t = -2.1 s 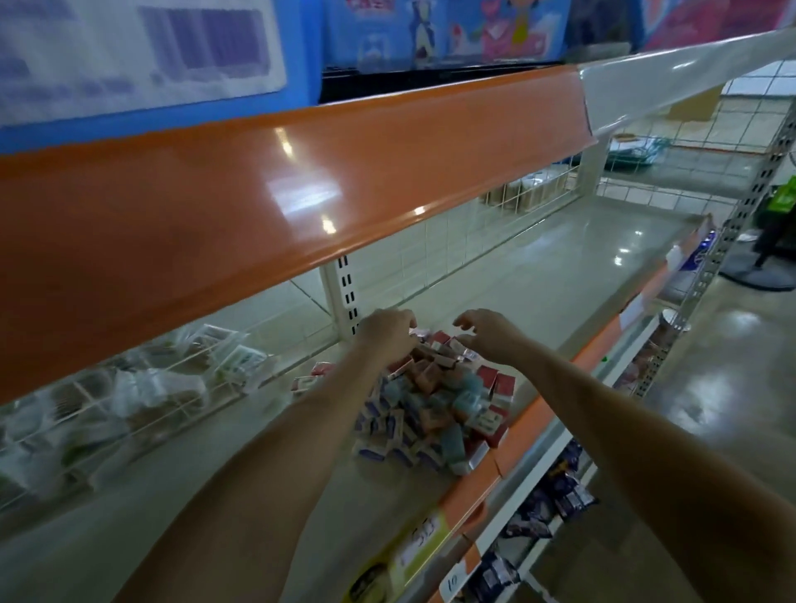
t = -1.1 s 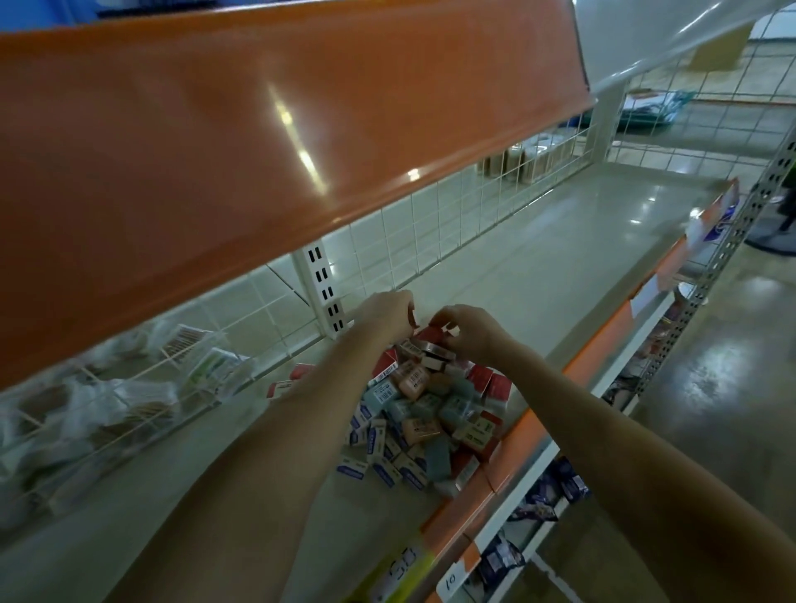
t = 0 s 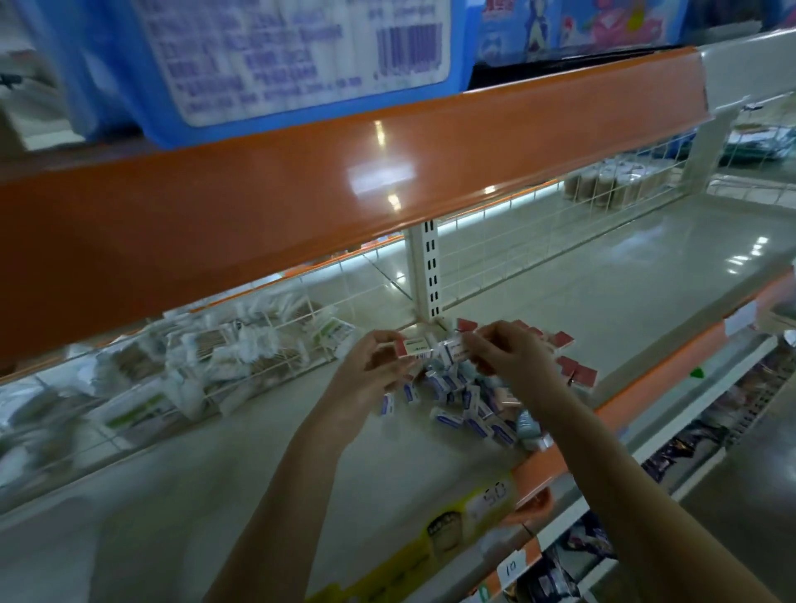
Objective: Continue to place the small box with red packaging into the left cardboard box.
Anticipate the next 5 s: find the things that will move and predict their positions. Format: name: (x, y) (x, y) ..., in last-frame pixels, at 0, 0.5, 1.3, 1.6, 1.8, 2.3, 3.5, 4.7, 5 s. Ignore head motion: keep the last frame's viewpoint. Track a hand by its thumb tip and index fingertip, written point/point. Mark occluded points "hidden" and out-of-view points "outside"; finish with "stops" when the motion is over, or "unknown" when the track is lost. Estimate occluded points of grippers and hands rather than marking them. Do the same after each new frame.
red and white boxed eraser: (412, 347) (271, 419) outside outside outside outside outside outside outside
red and white boxed eraser: (453, 349) (326, 407) outside outside outside outside outside hidden hidden
left hand: (420, 364)/(410, 344) (267, 427)/(272, 395) outside outside outside outside outside outside outside
right hand: (465, 337)/(467, 348) (337, 392)/(338, 413) outside outside outside outside outside outside outside

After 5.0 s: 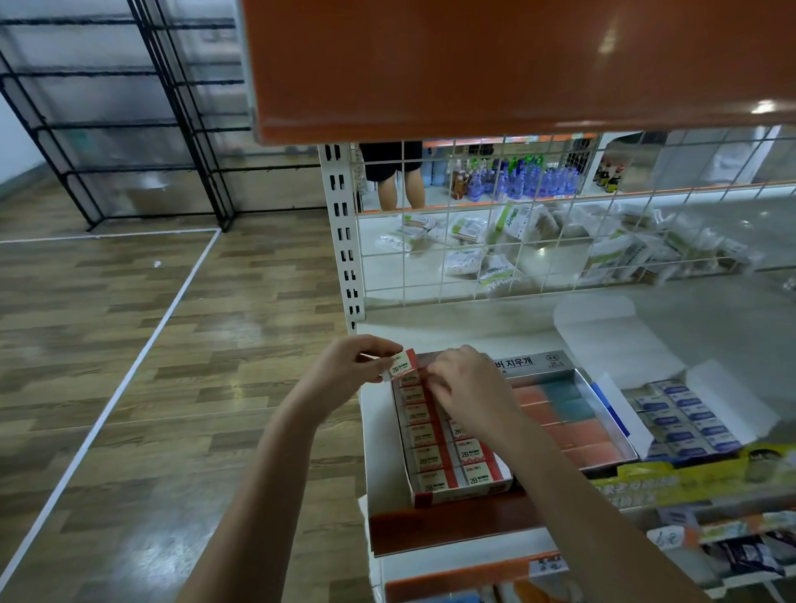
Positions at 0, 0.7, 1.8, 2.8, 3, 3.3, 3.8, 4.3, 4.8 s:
red and white boxed eraser: (402, 364) (445, 371) hidden hidden hidden hidden hidden hidden hidden
left hand: (393, 359)/(403, 348) (436, 359)/(454, 349) (431, 368)/(447, 356) (512, 344)/(513, 332) (601, 355)/(601, 331) (771, 376)/(760, 343) outside outside outside
right hand: (426, 369)/(421, 368) (474, 409)/(480, 404) (477, 410)/(480, 403) (514, 389)/(510, 370) (601, 367)/(600, 335) (791, 374)/(788, 344) outside outside outside

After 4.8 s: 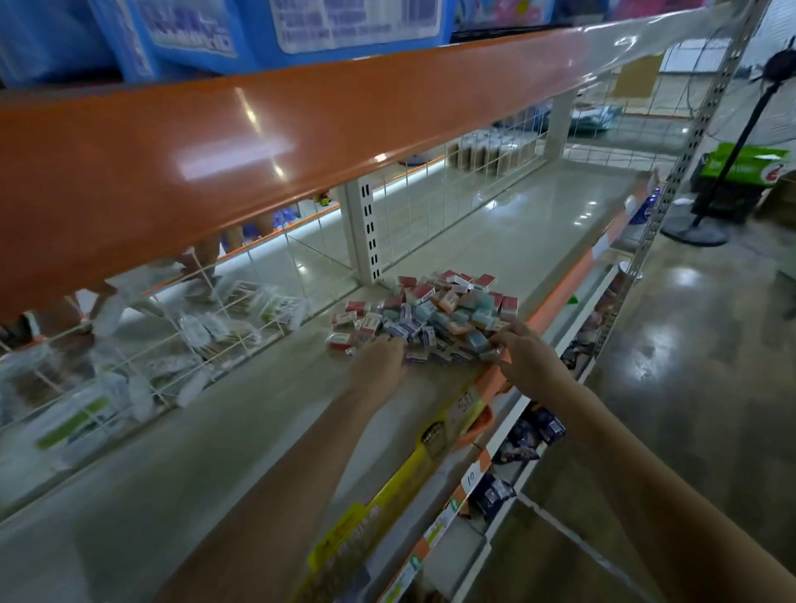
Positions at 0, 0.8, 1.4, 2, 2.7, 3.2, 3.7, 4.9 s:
blue and white sleeved eraser: hidden (432, 354) (309, 463) outside hidden hidden hidden hidden
red and white boxed eraser: hidden (470, 331) (340, 426) outside outside outside outside outside
left hand: (401, 354)/(400, 344) (427, 359)/(422, 344) (298, 481)/(299, 463) outside unknown
right hand: (498, 355)/(489, 340) (481, 331)/(470, 332) (364, 446)/(340, 424) outside outside unknown

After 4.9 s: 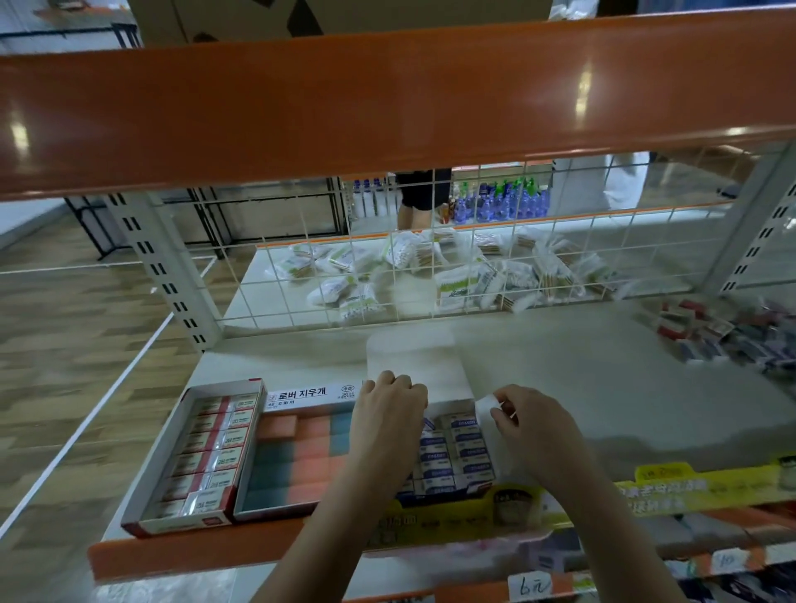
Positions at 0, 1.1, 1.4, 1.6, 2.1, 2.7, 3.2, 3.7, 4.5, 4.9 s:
blue and white sleeved eraser: hidden hidden hidden hidden hidden hidden outside (664, 388) (410, 404) (396, 417)
light blue eraser: hidden hidden hidden hidden hidden hidden outside (749, 385) (455, 393) (451, 399)
left hand: (417, 401)/(424, 390) (448, 379)/(445, 380) (631, 357)/(620, 334) (768, 379)/(759, 344) outside outside outside (668, 396)/(672, 373) (415, 401)/(418, 372) (395, 409)/(401, 395)
right hand: (493, 398)/(489, 392) (503, 389)/(503, 384) (619, 366)/(616, 335) (748, 388)/(745, 351) outside outside outside (766, 404)/(734, 377) (457, 376)/(459, 388) (458, 381)/(459, 395)

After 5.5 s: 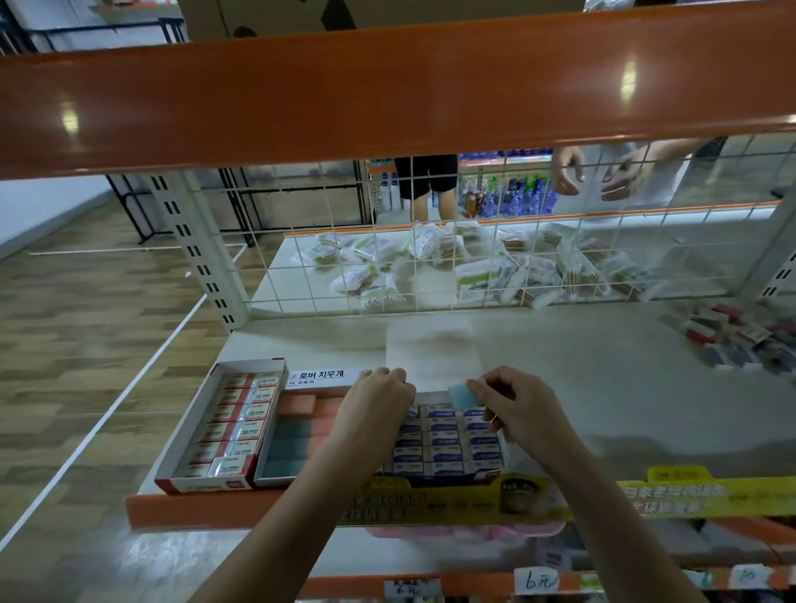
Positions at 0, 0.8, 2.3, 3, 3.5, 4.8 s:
light blue eraser: (463, 395) (450, 389) (284, 403) hidden hidden hidden
left hand: (406, 397)/(411, 392) (414, 413)/(422, 390) (329, 466)/(344, 450) (522, 330)/(518, 309) (740, 364)/(742, 341) (629, 362)/(628, 349)
right hand: (469, 380)/(471, 392) (453, 365)/(456, 370) (332, 394)/(330, 384) (527, 326)/(523, 309) outside (709, 375)/(694, 354)

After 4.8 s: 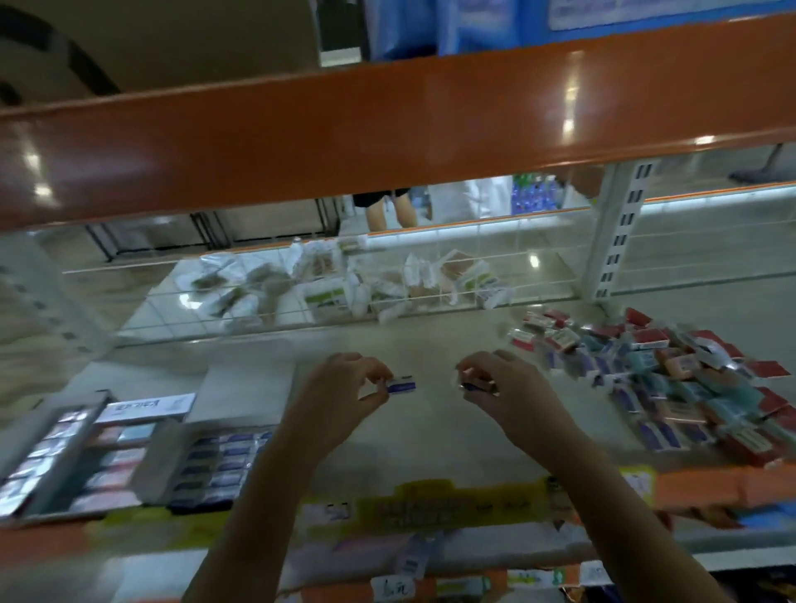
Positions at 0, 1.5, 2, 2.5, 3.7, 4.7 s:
blue and white sleeved eraser: (399, 385) (151, 437) hidden hidden hidden hidden
left hand: (389, 380)/(396, 367) (137, 434)/(152, 415) (216, 411)/(237, 401) (220, 418)/(227, 407) (606, 400)/(640, 379) (471, 384)/(463, 377)
right hand: (463, 389)/(455, 369) (188, 429)/(191, 420) (267, 405)/(271, 385) (274, 409)/(278, 393) (639, 426)/(657, 390) (511, 393)/(514, 379)

